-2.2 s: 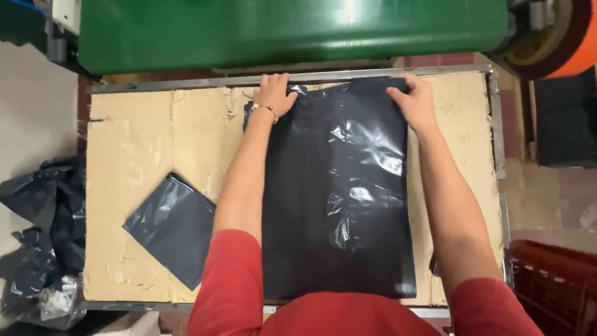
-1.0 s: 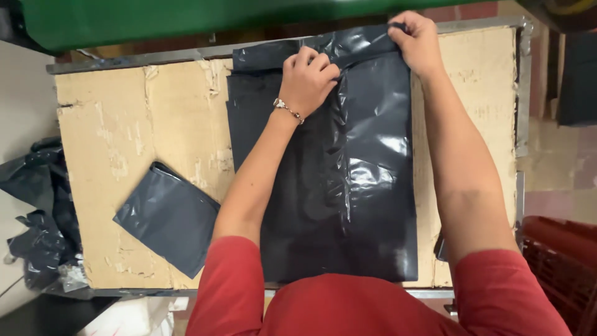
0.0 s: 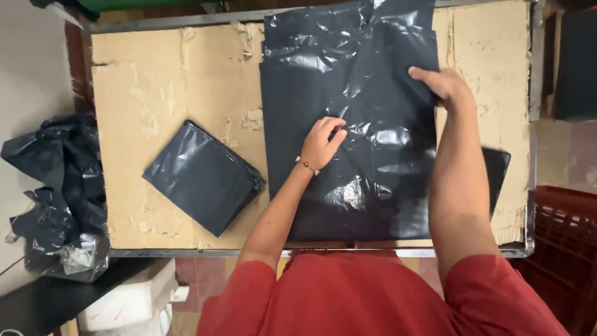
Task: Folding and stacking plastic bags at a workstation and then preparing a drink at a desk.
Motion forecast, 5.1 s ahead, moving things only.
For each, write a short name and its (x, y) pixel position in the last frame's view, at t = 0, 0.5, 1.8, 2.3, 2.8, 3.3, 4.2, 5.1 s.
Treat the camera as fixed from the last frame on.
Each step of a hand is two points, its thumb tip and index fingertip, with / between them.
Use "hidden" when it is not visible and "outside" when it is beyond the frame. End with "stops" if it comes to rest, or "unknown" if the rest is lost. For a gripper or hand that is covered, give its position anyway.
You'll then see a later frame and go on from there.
black plastic bag: (351, 126) (355, 142) (356, 196) (359, 196) (400, 211) (407, 203) (205, 181) (287, 288)
left hand: (344, 130)/(345, 123) (274, 118)/(311, 124) (272, 223)/(279, 223) (298, 250)/(293, 249) (367, 173)/(363, 196) (383, 187)/(370, 174) (182, 155)/(164, 144) (272, 290)/(274, 286)
right hand: (410, 70)/(425, 76) (429, 110)/(433, 106) (436, 227)/(432, 225) (388, 247)/(389, 230) (386, 267)/(382, 256) (414, 245)/(410, 244) (224, 216)/(246, 199) (325, 284)/(330, 262)

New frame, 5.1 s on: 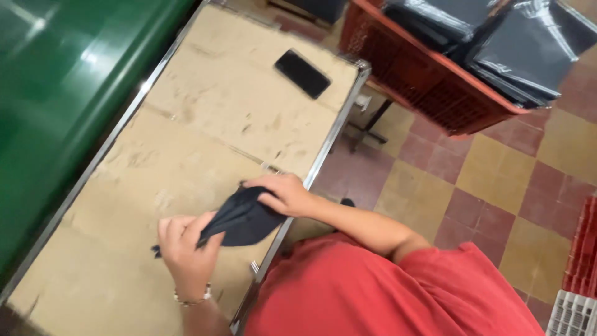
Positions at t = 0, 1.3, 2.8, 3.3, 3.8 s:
left hand: (218, 224)/(211, 217) (85, 218)/(96, 214) (253, 297)/(244, 302) (246, 295)/(238, 288) outside
right hand: (263, 195)/(251, 183) (180, 108)/(181, 106) (226, 216)/(223, 210) (233, 212)/(232, 207) (210, 222)/(202, 210)

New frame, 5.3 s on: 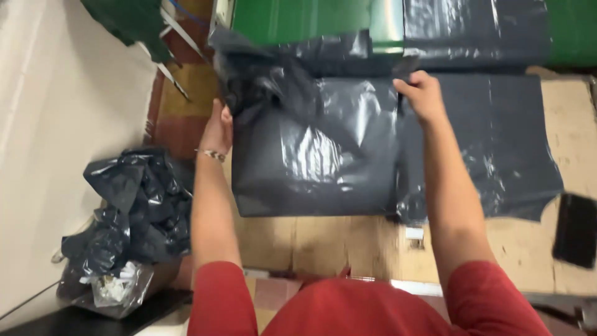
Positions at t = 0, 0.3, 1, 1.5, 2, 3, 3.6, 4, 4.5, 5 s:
black plastic bag: (312, 131) (311, 117) (320, 126) (309, 168) (321, 145) (324, 185) (351, 205) (292, 206) (298, 209) (298, 209)
black plastic bag: (480, 107) (480, 107) (480, 107) (480, 107) (480, 107) (480, 107) (480, 107) (480, 107) (447, 140) (451, 142)
left hand: (223, 102)/(232, 106) (253, 119)/(238, 113) (284, 119)/(287, 108) (236, 164)/(234, 155) (249, 142)/(254, 133) (298, 256)/(288, 252) (313, 191)/(300, 194) (272, 180)/(257, 167) (455, 235)/(459, 198) (458, 224)/(453, 192)
right hand: (395, 85)/(405, 92) (368, 76)/(376, 75) (369, 116)/(373, 105) (388, 164)/(382, 151) (403, 128)/(396, 114) (311, 247)/(301, 216) (374, 233)/(362, 231) (430, 243)/(427, 237) (551, 162)/(571, 160) (575, 165)/(576, 149)

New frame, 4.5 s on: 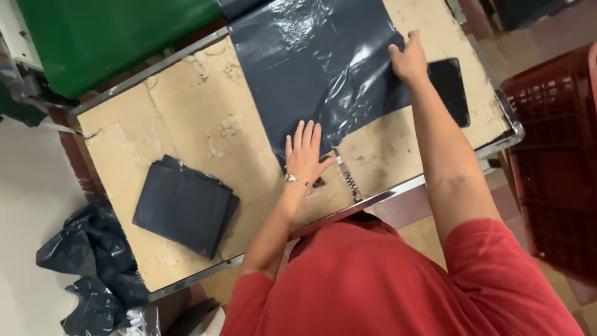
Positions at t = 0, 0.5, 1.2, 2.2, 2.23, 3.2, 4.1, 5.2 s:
black plastic bag: (317, 65) (319, 65) (351, 141) (312, 82) (312, 81) (318, 103) (322, 112) (376, 121)
left hand: (333, 160)/(317, 126) (333, 149)/(311, 123) (288, 249)/(298, 248) (245, 98)/(240, 101) (244, 98)/(239, 101) (271, 90)/(271, 83) (291, 180)/(284, 169) (343, 108)/(332, 106)
right hand: (390, 46)/(410, 34) (378, 51)/(369, 35) (483, 170)/(460, 143) outside outside (380, 69)/(381, 60) (334, 168)/(315, 144) (404, 148)/(396, 149)

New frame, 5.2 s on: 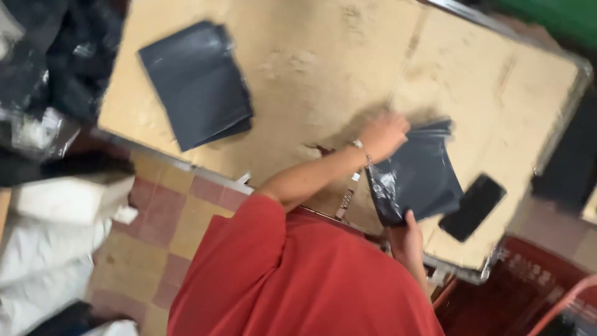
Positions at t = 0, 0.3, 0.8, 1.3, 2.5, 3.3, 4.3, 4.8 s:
black plastic bag: (415, 173) (375, 170) (182, 86) (180, 101) outside outside outside hidden
left hand: (404, 140)/(399, 129) (328, 161)/(318, 145) (187, 43)/(174, 25) (206, 65)/(203, 42) outside outside (422, 223)/(422, 223) outside
right hand: (410, 210)/(402, 204) (391, 169)/(391, 175) (227, 110)/(236, 104) (215, 114)/(256, 89) outside outside outside (441, 17)/(422, 14)

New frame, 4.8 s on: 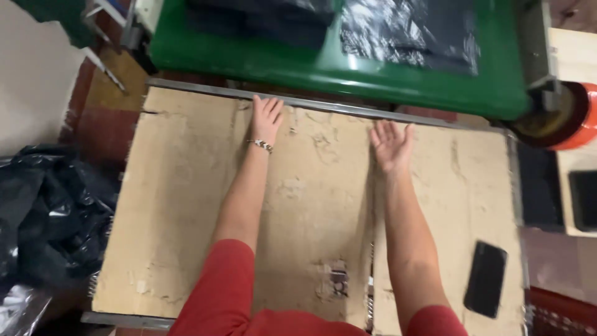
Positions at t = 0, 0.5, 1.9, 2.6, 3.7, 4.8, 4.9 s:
black plastic bag: (259, 19) (239, 98) (224, 215) (222, 216) (216, 210) (178, 288) (203, 197)
black plastic bag: (410, 30) (406, 96) (340, 260) stops
left hand: (254, 94)/(270, 96) (232, 148)/(227, 147) (151, 238)/(141, 232) (228, 242)/(227, 238) (226, 309)/(223, 265) outside/(9, 217) outside/(74, 127)
right hand: (413, 125)/(393, 122) (406, 188)/(389, 183) (302, 244)/(309, 238) (308, 242)/(314, 247) (277, 221)/(292, 216) (330, 259)/(328, 253) (330, 182)/(328, 181)

